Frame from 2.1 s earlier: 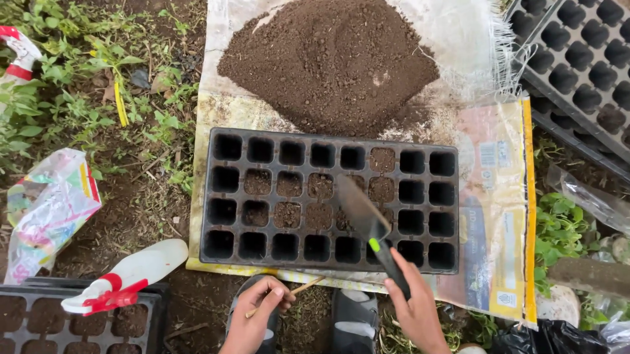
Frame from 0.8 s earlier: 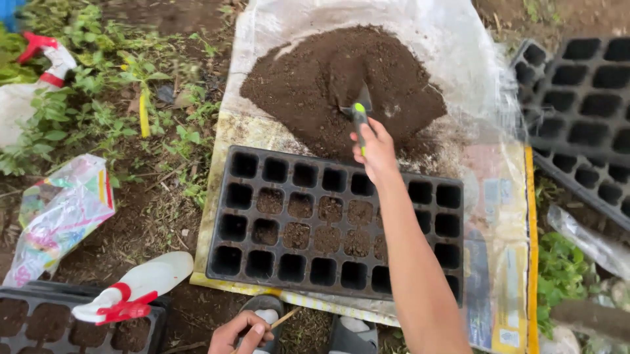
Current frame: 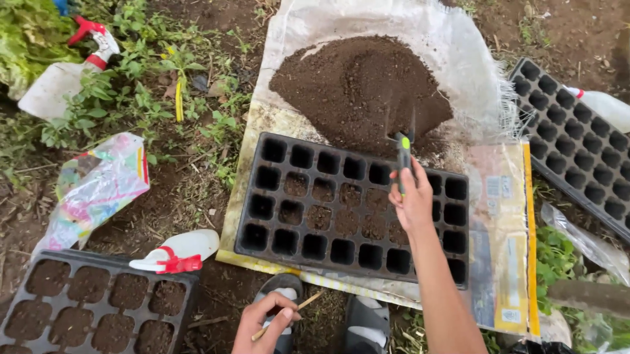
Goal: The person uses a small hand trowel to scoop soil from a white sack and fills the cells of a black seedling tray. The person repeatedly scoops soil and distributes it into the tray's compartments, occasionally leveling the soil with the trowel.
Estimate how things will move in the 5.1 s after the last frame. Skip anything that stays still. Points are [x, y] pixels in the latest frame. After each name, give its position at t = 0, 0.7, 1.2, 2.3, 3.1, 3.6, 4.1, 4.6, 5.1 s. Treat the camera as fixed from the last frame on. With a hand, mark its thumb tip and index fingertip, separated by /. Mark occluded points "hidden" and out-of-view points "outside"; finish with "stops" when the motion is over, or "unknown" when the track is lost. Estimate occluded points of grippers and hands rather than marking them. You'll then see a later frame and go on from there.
hand trowel with black and green handle: [404, 141] [413, 228] [416, 208] [435, 220] [416, 211] [411, 207] [402, 211] [389, 207] [398, 203]
left hand: [291, 302]/[297, 313] [298, 303]/[305, 309] [289, 290]/[301, 296] stops
right hand: [402, 172]/[405, 154] [433, 266]/[427, 248] [442, 231]/[438, 226] [457, 261]/[465, 237] [422, 252]/[434, 231] [408, 245]/[424, 221] [399, 250]/[413, 226] [389, 246]/[402, 223] [398, 241]/[410, 218]

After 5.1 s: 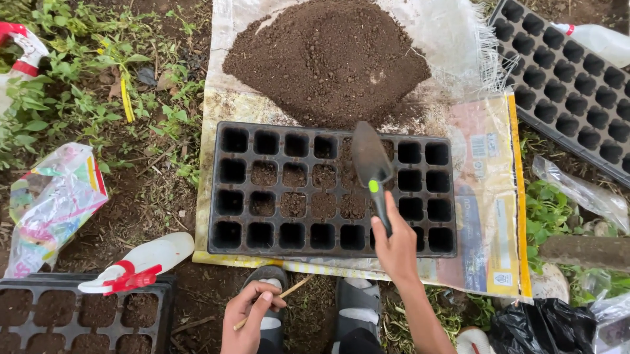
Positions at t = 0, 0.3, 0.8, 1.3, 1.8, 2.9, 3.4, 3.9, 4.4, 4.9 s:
hand trowel with black and green handle: [373, 180] [380, 171] [381, 186] [356, 182] [338, 187] [419, 160] [407, 73] [356, 63] [383, 73] [409, 106]
thin wooden stick: [272, 303] [273, 302] [271, 301] [275, 300] [277, 300] [276, 295] [278, 276] [281, 278] [271, 282] [280, 284]
left hand: [268, 288]/[281, 292] [268, 288]/[281, 291] [266, 287]/[279, 291] [268, 286]/[283, 290] [273, 281]/[288, 288] [271, 287]/[289, 282] [269, 286]/[287, 281] [276, 296]/[280, 286] [254, 291]/[265, 287] [267, 282]/[281, 280]
right hand: [376, 221]/[388, 194] [381, 211]/[393, 185] [378, 224]/[392, 200] [359, 223]/[373, 197] [349, 228]/[356, 196] [416, 199]/[429, 178] [409, 104]/[423, 82] [360, 86]/[358, 72] [383, 110]/[389, 90] [417, 147]/[415, 123]

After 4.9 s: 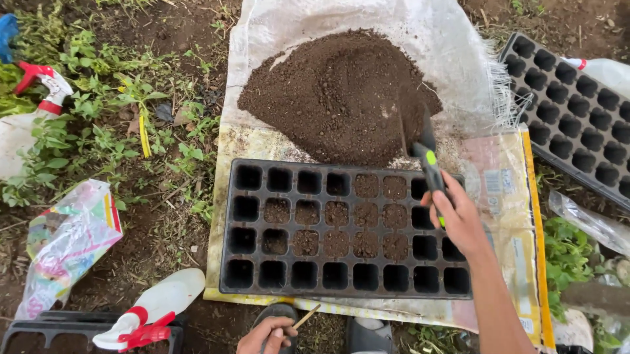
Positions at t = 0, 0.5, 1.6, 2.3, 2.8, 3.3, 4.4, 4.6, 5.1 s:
hand trowel with black and green handle: [426, 150] [383, 236] [433, 205] [422, 93] [375, 98] [414, 123] [378, 223] stops
thin wooden stick: [294, 327] [303, 344] [287, 349] hidden hidden [295, 332] [289, 343] stops
left hand: [281, 327]/[294, 322] [302, 336]/[316, 329] [290, 328]/[303, 330] unknown
right hand: [435, 193]/[432, 166] [408, 274]/[403, 242] [462, 246]/[460, 238] [430, 121]/[439, 110] [382, 123]/[381, 121] [422, 159]/[419, 148] [406, 263]/[405, 239] stops

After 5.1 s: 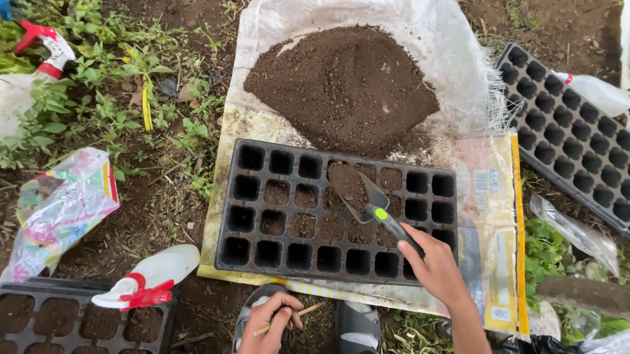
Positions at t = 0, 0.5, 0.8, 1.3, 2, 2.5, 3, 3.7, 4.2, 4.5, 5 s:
hand trowel with black and green handle: [375, 208] [381, 213] [383, 221] [352, 179] [388, 204] [385, 196] [371, 198] [384, 197] [388, 209] [380, 227] [381, 241]
right hand: [404, 245]/[403, 223] [408, 249]/[405, 226] [410, 257]/[408, 234] [379, 189]/[369, 176] [405, 241]/[411, 217] [396, 238]/[404, 214] [389, 239]/[394, 211] [407, 239]/[412, 212] [413, 251]/[415, 223] [402, 268]/[404, 241] [408, 279]/[406, 250]

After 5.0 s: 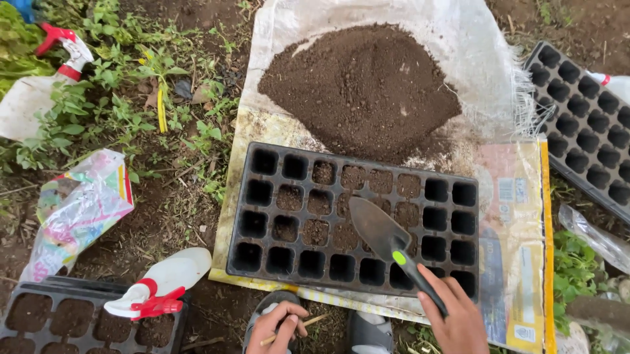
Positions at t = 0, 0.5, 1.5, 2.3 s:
hand trowel with black and green handle: [395, 251] [440, 172] [412, 112] [378, 212]
thin wooden stick: [293, 328] [300, 317] [295, 315] [290, 321]
left hand: [298, 310]/[309, 316] [295, 304]/[307, 309] [284, 299]/[296, 306] [291, 302]/[303, 309]
right hand: [422, 292]/[421, 261] [444, 215]/[456, 192] [415, 148]/[418, 131] [418, 247]/[408, 221]

